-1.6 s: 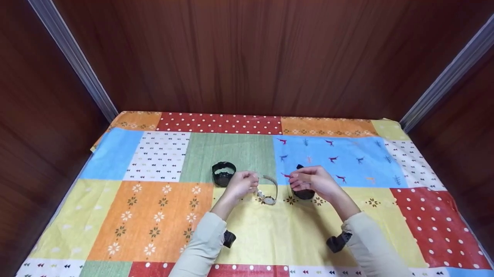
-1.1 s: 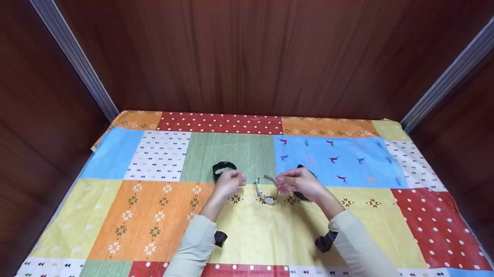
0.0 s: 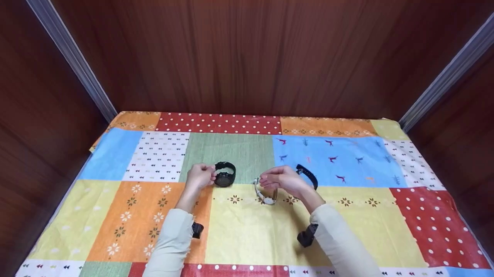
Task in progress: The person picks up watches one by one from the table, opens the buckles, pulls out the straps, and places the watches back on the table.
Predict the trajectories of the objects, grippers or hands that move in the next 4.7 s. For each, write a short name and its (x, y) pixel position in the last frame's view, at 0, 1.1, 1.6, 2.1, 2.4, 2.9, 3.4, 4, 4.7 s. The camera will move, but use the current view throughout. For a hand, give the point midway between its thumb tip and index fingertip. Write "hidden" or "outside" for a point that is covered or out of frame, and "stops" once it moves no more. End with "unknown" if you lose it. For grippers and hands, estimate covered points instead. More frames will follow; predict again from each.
black digital wristwatch: (225, 175) (225, 175) (225, 175) (225, 175) (224, 175) (225, 177) (229, 175) (243, 175) (261, 174)
left hand: (219, 165) (218, 170) (218, 170) (218, 170) (218, 171) (219, 172) (221, 171) (233, 171) (251, 170)
right hand: (266, 175) (246, 177) (242, 176) (240, 177) (240, 177) (241, 176) (247, 173) (263, 173) (282, 171)

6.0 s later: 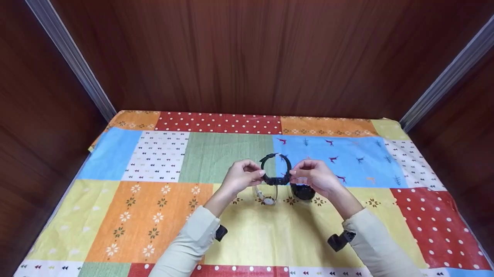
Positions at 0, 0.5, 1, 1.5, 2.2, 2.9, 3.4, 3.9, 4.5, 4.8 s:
left hand: (267, 169) (265, 166) (267, 169) (267, 171) (272, 167) (278, 167) (279, 169) (279, 169) (275, 168) (275, 168)
right hand: (296, 170) (294, 167) (291, 171) (290, 172) (290, 171) (288, 171) (285, 172) (286, 172) (290, 171) (290, 170)

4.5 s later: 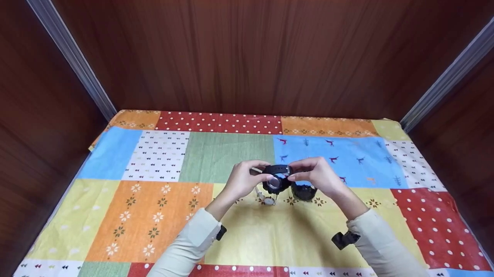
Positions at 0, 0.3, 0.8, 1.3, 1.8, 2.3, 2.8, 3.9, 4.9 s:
right hand: (290, 171) (291, 171) (293, 169) (292, 170) (288, 166) (280, 169) (280, 169) (290, 165) (294, 166)

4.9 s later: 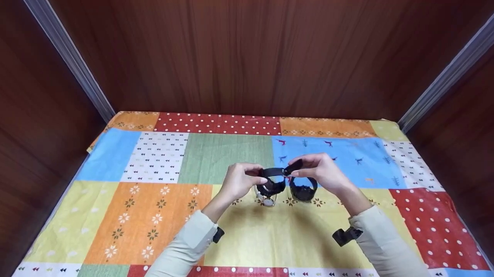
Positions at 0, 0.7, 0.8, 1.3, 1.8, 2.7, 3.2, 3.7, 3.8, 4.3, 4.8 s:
right hand: (293, 167) (286, 166) (286, 167) (282, 167) (281, 167) (284, 166) (286, 163) (283, 163) (283, 162) (283, 164) (283, 171)

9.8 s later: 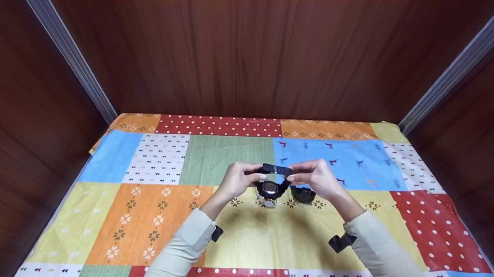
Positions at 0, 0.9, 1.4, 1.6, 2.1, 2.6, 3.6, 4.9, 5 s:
left hand: (270, 169) (268, 170) (269, 170) (267, 171) (267, 171) (265, 169) (265, 169) (261, 162) (261, 161)

